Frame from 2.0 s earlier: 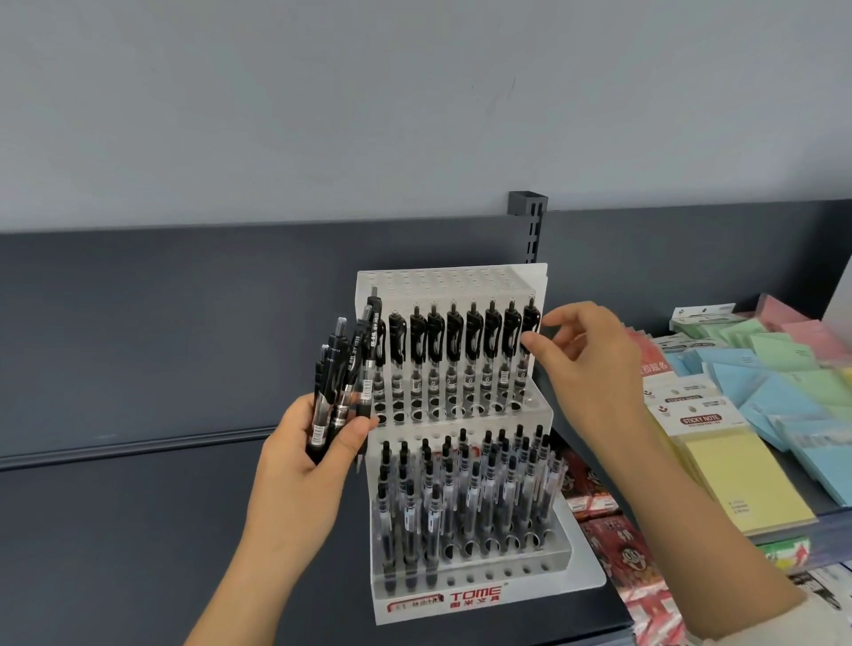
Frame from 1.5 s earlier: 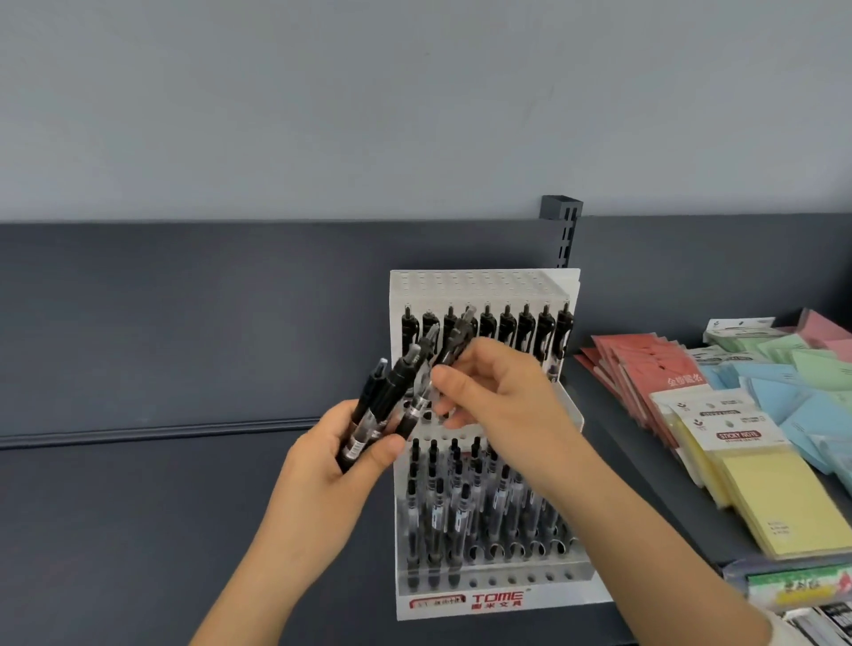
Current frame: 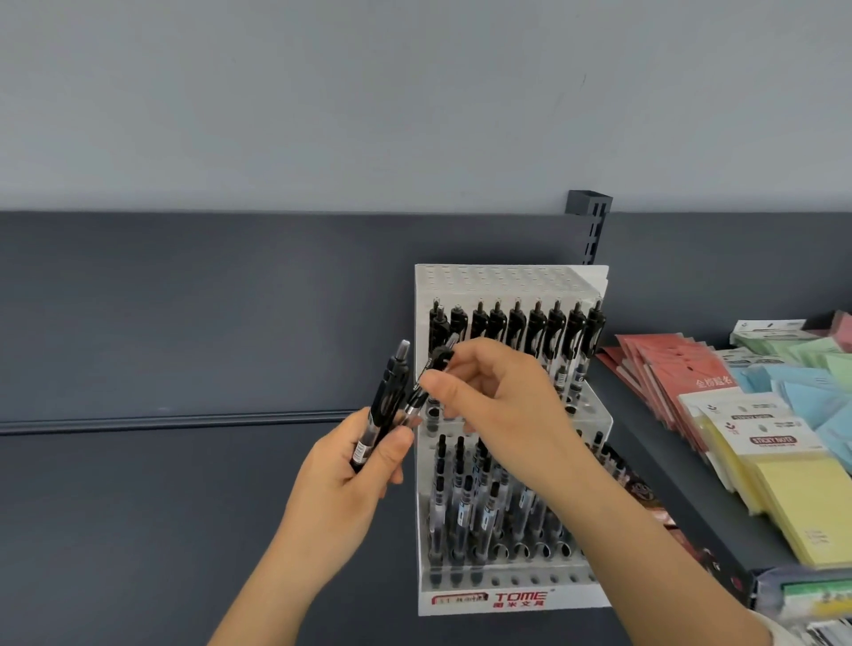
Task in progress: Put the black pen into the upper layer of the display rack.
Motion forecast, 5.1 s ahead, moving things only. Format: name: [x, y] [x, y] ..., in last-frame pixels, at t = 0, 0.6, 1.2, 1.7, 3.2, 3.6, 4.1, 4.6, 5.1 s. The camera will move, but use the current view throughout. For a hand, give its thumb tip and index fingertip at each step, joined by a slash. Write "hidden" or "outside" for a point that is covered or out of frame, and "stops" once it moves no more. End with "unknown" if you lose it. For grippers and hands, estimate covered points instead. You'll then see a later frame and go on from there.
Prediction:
bunch of black pens: [382, 406] [335, 388] [340, 399] [381, 396] [391, 378] [427, 339] [439, 360] [440, 365] hidden
black pen: [429, 380] [506, 332] [457, 359] [459, 361] [459, 361] [459, 361] [459, 361] [459, 361] hidden
black pen: hidden hidden [356, 399] [425, 390] [479, 358] [480, 361] [480, 361] [479, 361] hidden
left hand: [403, 431]/[426, 423] [356, 404]/[382, 376] [367, 416]/[380, 419] [420, 422]/[442, 398] [395, 382]/[405, 368] [439, 342]/[451, 326] [441, 383]/[434, 384] [438, 365]/[438, 369] [135, 546]/[133, 526]
right hand: [417, 371]/[429, 369] [520, 311]/[506, 271] [457, 338]/[462, 338] [423, 387]/[423, 377] [476, 345]/[489, 351] [478, 344]/[489, 347] [478, 341]/[487, 347] [478, 341]/[486, 346] [352, 457]/[347, 450]

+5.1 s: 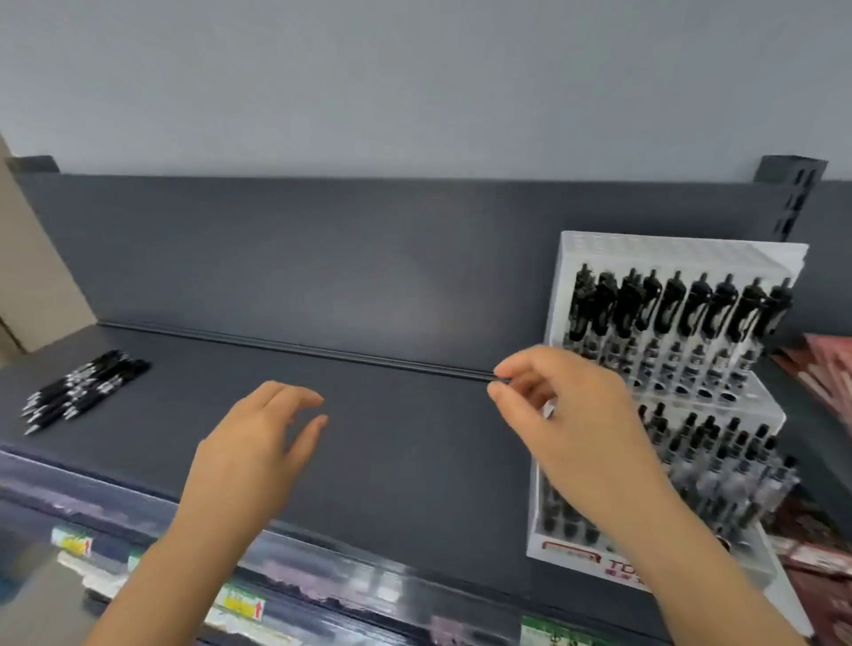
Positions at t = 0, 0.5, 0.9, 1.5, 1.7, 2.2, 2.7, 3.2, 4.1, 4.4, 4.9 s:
bunch of black pens: [84, 389] [84, 389] [84, 389] [84, 389] [84, 389] [81, 387] [80, 372] [72, 373] [80, 375] [55, 376] [59, 358]
small bunch of black pens: hidden hidden hidden hidden hidden [106, 395] [112, 398] [146, 400] [130, 390] [120, 384] [132, 384]
left hand: [320, 422]/[320, 409] outside outside [12, 385]/[13, 371] [47, 380]/[55, 366] [72, 382]/[94, 368] [77, 380]/[94, 356] [70, 378]/[85, 355] [73, 385]/[75, 379] [59, 383]/[45, 380] [63, 363]/[57, 366]
right hand: [492, 383]/[488, 378] [163, 451]/[177, 436] [83, 410]/[106, 397] [94, 375]/[134, 370] [94, 370]/[141, 369] [90, 377]/[139, 373] [97, 386]/[140, 376] [139, 393]/[154, 386] [112, 376]/[132, 383] [101, 385]/[116, 388] [133, 369]/[125, 375]

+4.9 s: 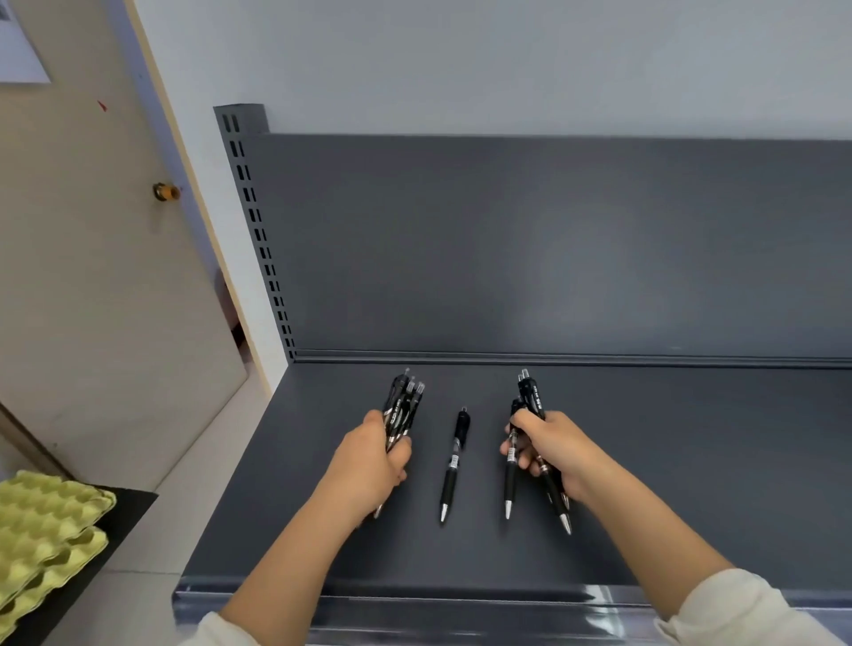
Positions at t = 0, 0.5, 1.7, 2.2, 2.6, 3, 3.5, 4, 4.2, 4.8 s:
bunch of black pens: [397, 426] [460, 442] outside outside outside outside outside outside outside outside
small bunch of black pens: [537, 446] [571, 441] outside outside outside outside outside outside outside outside
left hand: [406, 433]/[390, 437] [463, 466]/[440, 447] outside outside outside outside outside outside outside outside
right hand: [513, 423]/[507, 434] [554, 413]/[543, 418] outside outside outside outside outside outside outside outside

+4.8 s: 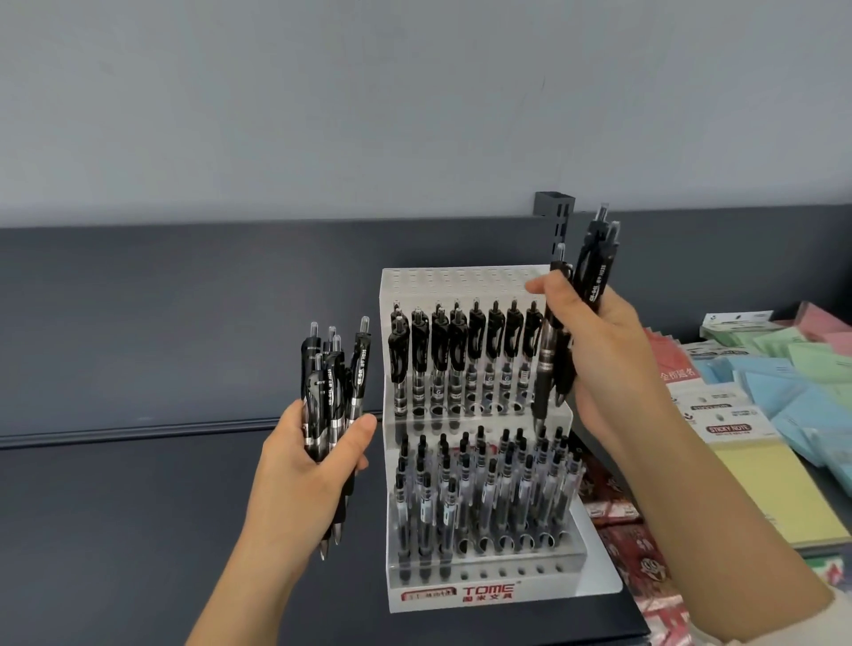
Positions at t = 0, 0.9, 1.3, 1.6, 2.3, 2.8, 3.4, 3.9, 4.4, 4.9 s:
bunch of black pens: [333, 416] [326, 418] [331, 418] [331, 420] [335, 423] [328, 430] [338, 427] stops
small bunch of black pens: [580, 304] [528, 295] [517, 306] [497, 328] [584, 308] [540, 319] [509, 350] [582, 354] [548, 325] [514, 353]
left hand: [369, 412]/[354, 422] [361, 414]/[348, 421] [366, 415]/[353, 420] [366, 417]/[353, 423] [371, 420]/[358, 425] [365, 426]/[354, 431] [373, 423]/[360, 428] [381, 430]/[368, 433] [379, 426]/[366, 433] [377, 424]/[361, 432]
right hand: [545, 269]/[524, 283] [487, 293]/[492, 293] [478, 310]/[500, 338] [464, 334]/[503, 360] [552, 278]/[537, 281] [507, 312]/[524, 342] [481, 350]/[508, 361] [552, 290]/[554, 318] [544, 293]/[544, 293] [513, 335]/[516, 326]

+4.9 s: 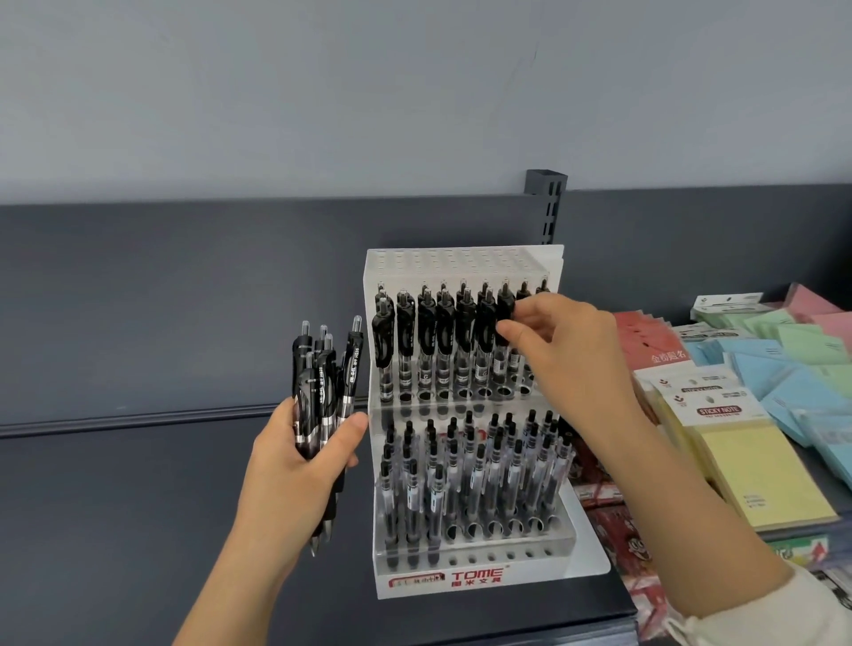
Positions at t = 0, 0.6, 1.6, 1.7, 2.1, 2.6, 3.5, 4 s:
bunch of black pens: [324, 414] [330, 416] [236, 428] [232, 428] [228, 436] [269, 429] [324, 428] [265, 411]
black pen: hidden hidden [454, 311] [440, 316] [413, 330] [399, 349] stops
black pen: hidden hidden hidden hidden hidden hidden [397, 400] [466, 320]
left hand: [361, 410]/[345, 419] [369, 415]/[351, 416] [260, 401]/[285, 406] [257, 404]/[283, 409] [254, 413]/[271, 421] [301, 412]/[322, 425] [358, 438]/[360, 417] [295, 407]/[303, 400]
right hand: [502, 317]/[505, 307] [442, 348]/[454, 353] [466, 298]/[457, 304] [448, 301]/[443, 309] [420, 305]/[425, 327] [401, 345]/[411, 361] [372, 405]/[390, 405] [468, 301]/[464, 274]

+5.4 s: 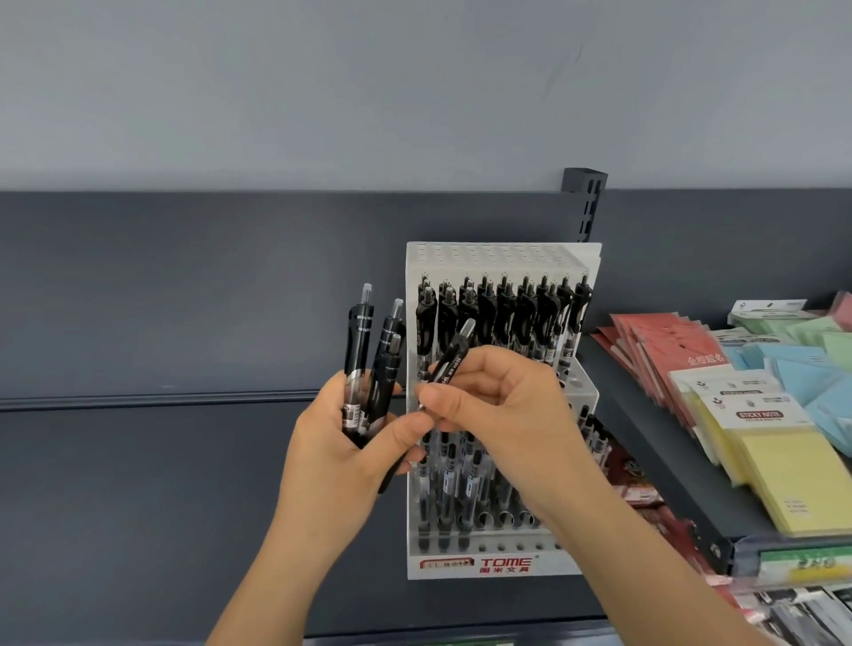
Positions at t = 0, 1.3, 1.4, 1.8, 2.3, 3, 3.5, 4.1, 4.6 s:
bunch of black pens: [369, 393] [348, 394] [354, 391] [299, 377] [351, 347] [478, 406] [532, 424] [419, 376] [413, 367]
black pen: [433, 393] [462, 338] hidden hidden hidden hidden hidden hidden hidden
black pen: hidden [395, 359] [404, 361] [449, 354] [523, 320] hidden hidden hidden hidden
black pen: hidden hidden hidden hidden hidden [517, 409] [565, 435] [577, 302] [529, 342]
left hand: [428, 416]/[409, 395] [385, 382]/[383, 383] [392, 389]/[393, 384] [337, 359]/[340, 380] [351, 352]/[386, 386] [509, 438]/[518, 418] [572, 450]/[552, 436] [430, 395]/[464, 385] [402, 398]/[446, 390]
right hand: [418, 393]/[431, 380] [462, 333]/[483, 340] [411, 366]/[422, 372] [457, 341]/[452, 347] [517, 299]/[526, 306] [526, 390]/[538, 410] [567, 419]/[566, 407] [583, 274]/[595, 276] [528, 336]/[534, 342]

